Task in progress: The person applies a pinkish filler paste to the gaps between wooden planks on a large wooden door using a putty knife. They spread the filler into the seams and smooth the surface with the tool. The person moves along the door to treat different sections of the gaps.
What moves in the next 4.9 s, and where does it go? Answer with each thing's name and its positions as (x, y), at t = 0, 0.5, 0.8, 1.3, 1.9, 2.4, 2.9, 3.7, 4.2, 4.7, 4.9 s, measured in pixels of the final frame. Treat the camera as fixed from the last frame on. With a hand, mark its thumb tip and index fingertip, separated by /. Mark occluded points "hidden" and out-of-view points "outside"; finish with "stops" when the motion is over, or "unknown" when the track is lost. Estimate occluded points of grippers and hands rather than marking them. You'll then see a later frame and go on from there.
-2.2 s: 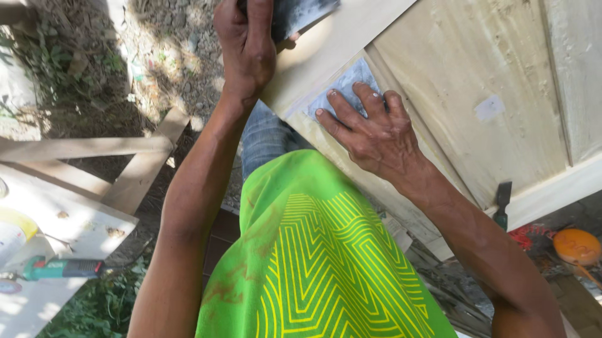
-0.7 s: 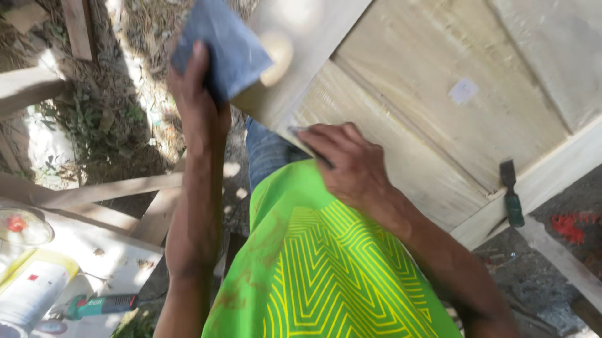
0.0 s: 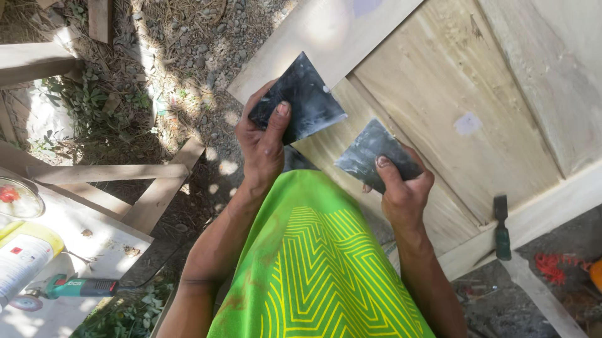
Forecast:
wide steel putty scraper blade: (297, 100) (272, 69) (271, 51) (273, 42) (270, 37) (273, 44) (272, 43) (274, 38) (279, 37) outside outside
smaller steel putty scraper blade: (376, 157) (370, 120) (362, 88) (356, 76) (367, 68) (378, 74) (372, 64) (349, 82) (354, 86) (343, 97) (282, 64)
left hand: (284, 107)/(280, 83) (257, 74)/(253, 62) (248, 38)/(253, 55) (251, 29)/(254, 43) (250, 29)/(248, 25) (251, 33)/(245, 31) (252, 34)/(248, 28) (255, 31)/(249, 17) (255, 28)/(250, 13) outside outside
right hand: (375, 157)/(372, 138) (375, 124)/(374, 102) (356, 109)/(338, 101) (356, 99)/(332, 95) (372, 90)/(344, 88) (378, 93)/(352, 87) (379, 90)/(354, 85) (347, 113)/(323, 95) (352, 122)/(326, 105) (333, 104)/(349, 82) (270, 78)/(289, 61)

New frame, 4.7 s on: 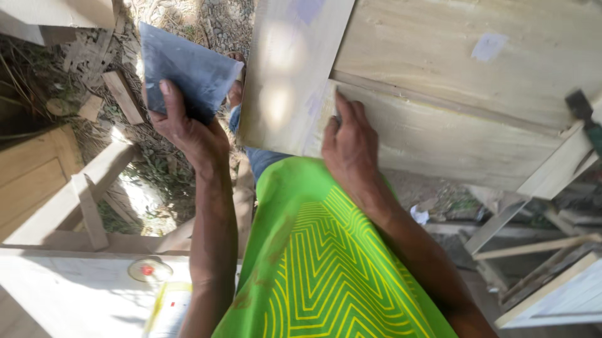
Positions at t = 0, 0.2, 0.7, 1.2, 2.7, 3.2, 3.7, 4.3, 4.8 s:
wide steel putty scraper blade: (188, 73) (164, 42) (125, 7) (155, 9) (302, 185) (396, 244) (418, 296) (453, 234) (435, 245)
smaller steel putty scraper blade: (337, 105) (272, 104) (260, 85) (275, 138) (320, 240) (402, 266) (411, 294) (434, 276) (438, 272)
left hand: (171, 88)/(174, 78) (133, 41)/(135, 29) (91, 5)/outside outside (300, 172)/(312, 161) (405, 238)/(412, 221) (436, 298)/(430, 274) (445, 243)/(449, 234) (437, 262)/(433, 244)
right hand: (331, 117)/(336, 89) (268, 122)/(277, 97) (262, 111)/(273, 80) (272, 153)/(286, 124) (314, 254)/(342, 249) (411, 272)/(412, 273) (421, 278)/(419, 279) (437, 281)/(434, 283) (443, 274)/(443, 277)

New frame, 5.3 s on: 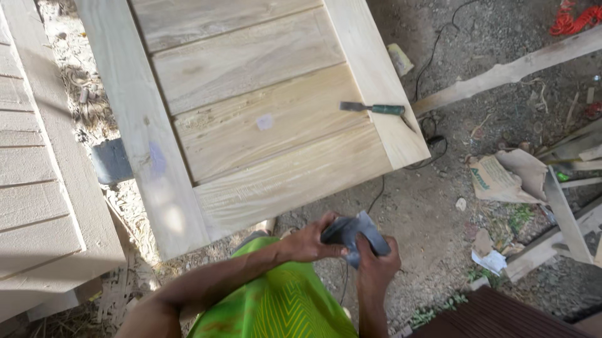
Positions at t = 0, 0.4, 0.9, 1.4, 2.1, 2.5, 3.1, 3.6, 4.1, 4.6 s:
wide steel putty scraper blade: (337, 232) (319, 223) (344, 239) (411, 244) (483, 295) (554, 284) (547, 271) (520, 284) (495, 295) outside
smaller steel putty scraper blade: (365, 235) (344, 224) (380, 250) (463, 276) (532, 326) (568, 337) (549, 301) (547, 291) (515, 324) outside
left hand: (344, 252)/(343, 221) (335, 240)/(338, 233) (352, 258)/(349, 249) (416, 267)/(409, 258) (486, 299)/(474, 287) (556, 290)/(559, 270) (556, 284)/(539, 286) (512, 273)/(483, 268) (512, 311)/(474, 306) outside
right hand: (364, 240)/(372, 244) (341, 228)/(351, 233) (376, 250)/(384, 255) (468, 276)/(468, 279) (528, 322)/(525, 327) outside (551, 300)/(548, 313) (550, 290)/(547, 300) (518, 321)/(508, 332) outside

